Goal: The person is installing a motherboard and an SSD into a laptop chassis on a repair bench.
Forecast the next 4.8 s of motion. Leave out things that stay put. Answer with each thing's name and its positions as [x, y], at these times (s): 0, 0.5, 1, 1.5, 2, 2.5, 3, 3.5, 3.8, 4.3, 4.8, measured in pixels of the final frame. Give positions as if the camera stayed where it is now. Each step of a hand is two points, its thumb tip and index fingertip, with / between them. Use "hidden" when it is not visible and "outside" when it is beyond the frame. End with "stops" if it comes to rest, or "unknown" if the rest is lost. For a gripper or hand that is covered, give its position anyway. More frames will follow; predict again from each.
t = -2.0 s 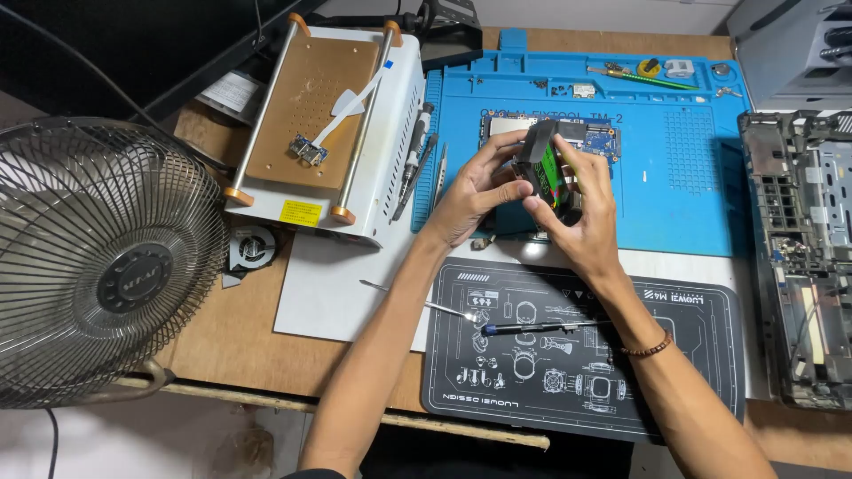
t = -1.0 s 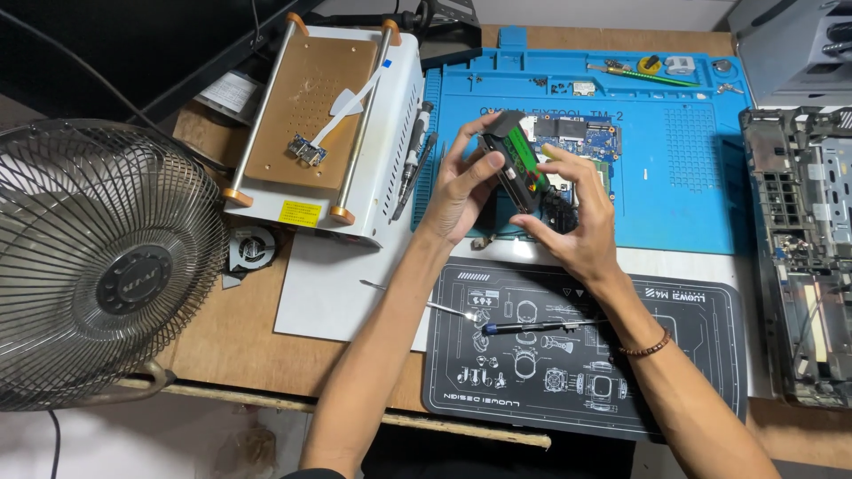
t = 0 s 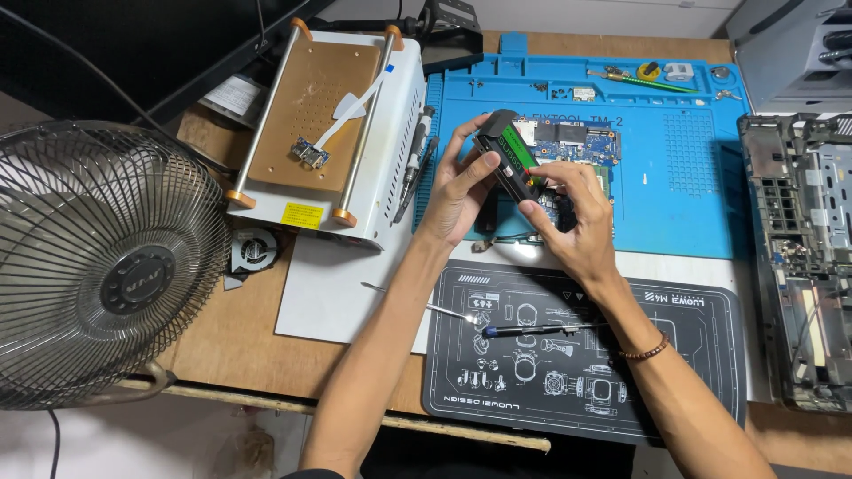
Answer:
left hand: [497, 157]/[489, 118] [503, 159]/[494, 116] [518, 174]/[499, 113] [522, 175]/[512, 125] [522, 175]/[513, 127] [520, 173]/[518, 127] [519, 157]/[529, 135] [519, 152]/[524, 141] [509, 160]/[503, 143] [513, 151]/[515, 131] [511, 153]/[524, 143]
right hand: [519, 202]/[532, 169] [522, 201]/[536, 163] [525, 200]/[537, 159] [523, 202]/[533, 159] [524, 201]/[534, 158] [521, 205]/[534, 161] [512, 209]/[529, 170] [503, 210]/[523, 168] [498, 216]/[512, 173] [506, 209]/[521, 165] [511, 207]/[528, 160]

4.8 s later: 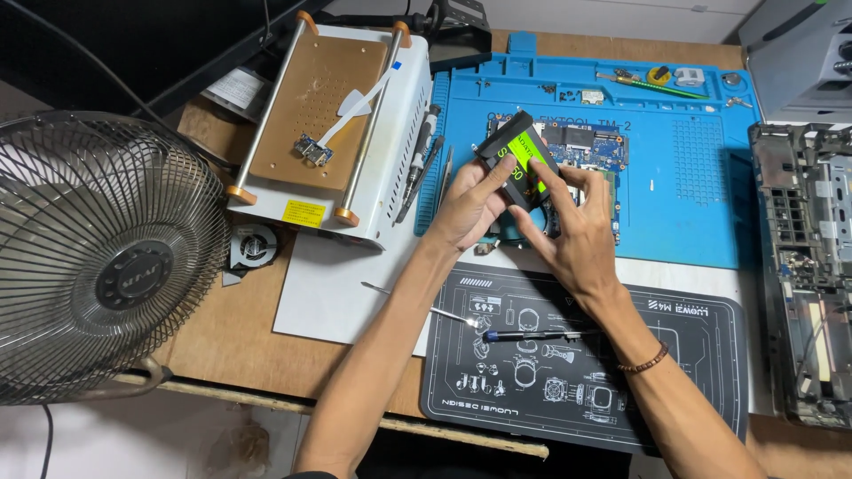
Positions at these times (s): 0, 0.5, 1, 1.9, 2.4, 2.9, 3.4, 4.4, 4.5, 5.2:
green-labelled SSD in black caddy: [518, 162] [527, 159] [529, 156] [525, 154] [507, 177] [498, 185] [506, 176] [486, 169] stops
blue and black precision screwdriver: [545, 334] [545, 334] [545, 334] [545, 334] [545, 334] [545, 334] [545, 334] [545, 334] [539, 334] [578, 291]
left hand: [517, 154]/[530, 144] [513, 158]/[523, 163] [535, 168]/[532, 150] [514, 165]/[506, 142] [505, 153]/[504, 125] [518, 167]/[519, 141] [520, 156]/[518, 138] [497, 147]/[491, 132] [496, 146]/[490, 133] [484, 149]/[495, 129]
right hand: [515, 209]/[534, 162] [520, 205]/[542, 158] [519, 207]/[547, 163] [553, 181]/[557, 167] [534, 204]/[539, 192] [525, 209]/[529, 202] [535, 195]/[538, 191] [510, 316]/[514, 302] [523, 347]/[522, 316] [565, 312]/[564, 300]

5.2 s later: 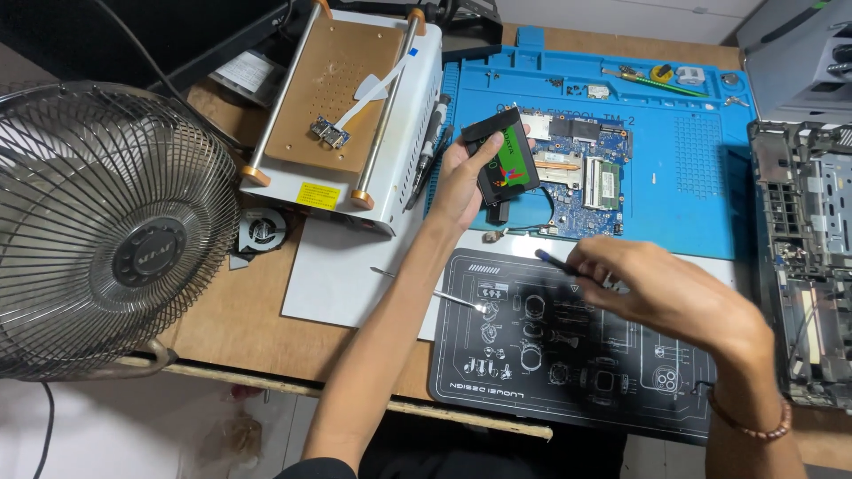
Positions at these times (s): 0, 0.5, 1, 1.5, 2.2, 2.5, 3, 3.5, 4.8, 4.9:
green-labelled SSD in black caddy: [501, 156] [499, 155] [501, 156] [505, 144] [487, 102] [482, 103] [479, 107] [495, 127] [506, 107] [506, 108]
blue and black precision screwdriver: [588, 278] [618, 135] [614, 76] [626, 65] [623, 40] [582, 62] [554, 75] [565, 78] [618, 52] [619, 51]
left hand: [503, 136]/[511, 118] [498, 134]/[500, 122] [502, 136]/[499, 122] [516, 120]/[499, 104] [485, 79]/[476, 60] [479, 80]/[461, 53] [471, 81]/[453, 43] [501, 99]/[491, 60] [519, 92]/[523, 93] [519, 92]/[520, 96]
right hand: [579, 297]/[578, 286] [619, 142]/[625, 135] [618, 77]/[619, 76] [642, 56]/[640, 65] [633, 20]/[629, 35] [592, 57]/[580, 60] [559, 77]/[544, 73] [570, 81]/[555, 78] [669, 10]/[648, 23] [670, 11]/[648, 26]

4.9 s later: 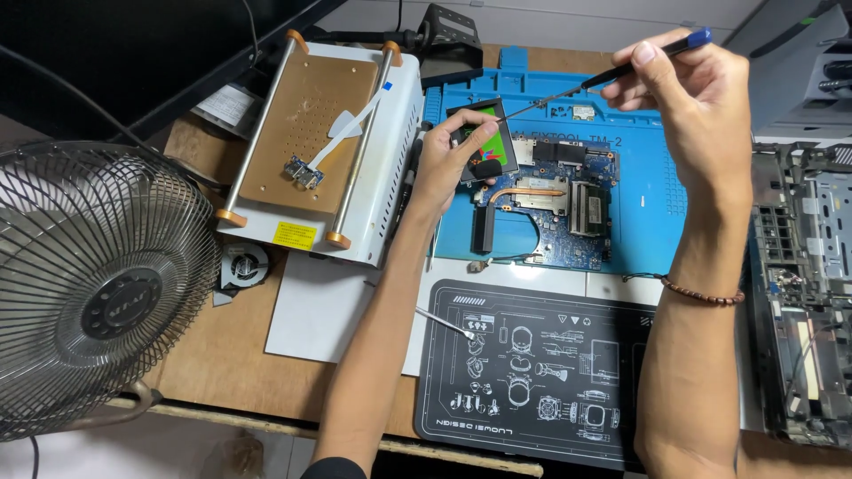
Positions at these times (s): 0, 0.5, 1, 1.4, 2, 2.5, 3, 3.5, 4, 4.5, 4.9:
green-labelled SSD in black caddy: [482, 140] [484, 142] [488, 143] [486, 140] [488, 140] [487, 139] [487, 139] [488, 140] [492, 143] [483, 145] [467, 158]
blue and black precision screwdriver: [594, 81] [594, 84] [597, 78] [600, 75] [601, 72] [601, 74] [598, 75] [601, 77] [604, 79] [621, 61] [639, 50]
left hand: [493, 125]/[496, 126] [497, 129]/[499, 134] [501, 131]/[503, 132] [495, 127]/[502, 125] [496, 126]/[503, 127] [495, 126]/[505, 122] [495, 126]/[502, 130] [496, 127]/[502, 132] [503, 131]/[507, 136] [483, 122]/[492, 125] [463, 134]/[471, 135]
right hand: [638, 48]/[618, 60] [631, 48]/[614, 60] [637, 45]/[630, 42] [647, 42]/[642, 40] [646, 41]/[640, 38] [643, 43]/[639, 39] [643, 44]/[635, 42] [643, 42]/[638, 44] [646, 40]/[638, 48] [674, 31]/[693, 13] [703, 20]/outside

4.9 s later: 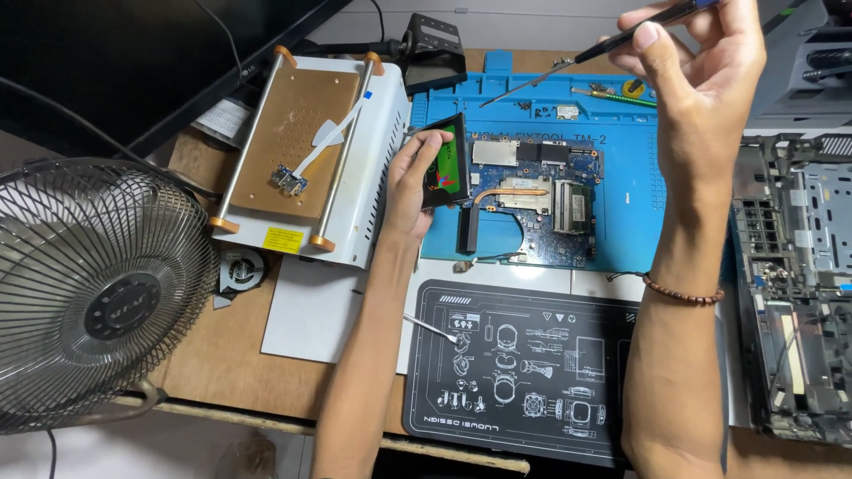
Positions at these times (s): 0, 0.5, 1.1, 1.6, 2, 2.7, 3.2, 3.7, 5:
blue and black precision screwdriver: [591, 53] [569, 50] [544, 58] [556, 61] [553, 62] [538, 72] [533, 69] [534, 71] [539, 75]
right hand: [646, 23]/outside [628, 11]/outside [596, 24]/outside [610, 25]/outside [599, 25]/outside [572, 25]/[640, 15] [596, 25]/[633, 11] [609, 26]/[640, 16] [602, 23]/[649, 16]

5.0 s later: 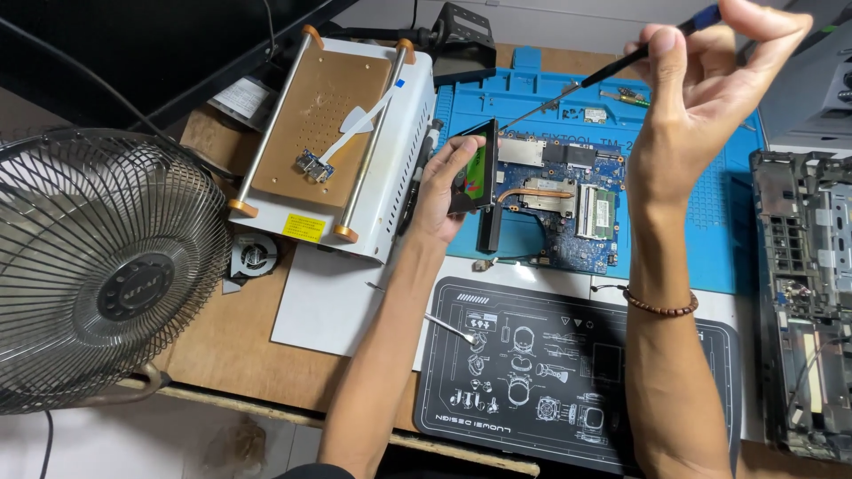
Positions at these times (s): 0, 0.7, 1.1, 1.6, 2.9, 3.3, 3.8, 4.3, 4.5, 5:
green-labelled SSD in black caddy: [473, 166] [483, 171] [485, 173] [488, 174] [503, 162] [514, 154] [507, 150] [499, 141] [501, 145] [520, 152]
blue and black precision screwdriver: [598, 76] [586, 74] [573, 81] [580, 81] [655, 52] stops
left hand: [475, 148]/[480, 145] [488, 154]/[486, 151] [488, 154]/[486, 153] [494, 157]/[490, 155] [510, 171]/[466, 94] [513, 166]/[480, 136] [513, 168]/[494, 123] [504, 163]/[471, 117] [494, 154]/[461, 138] [514, 174]/[485, 139]
right hand: [673, 27]/[727, 23] [621, 38]/[715, 2] [602, 49]/[682, 17] [605, 43]/[694, 13] [728, 16]/[851, 2] [730, 19]/outside [733, 19]/outside [735, 21]/outside [736, 19]/outside [729, 17]/outside

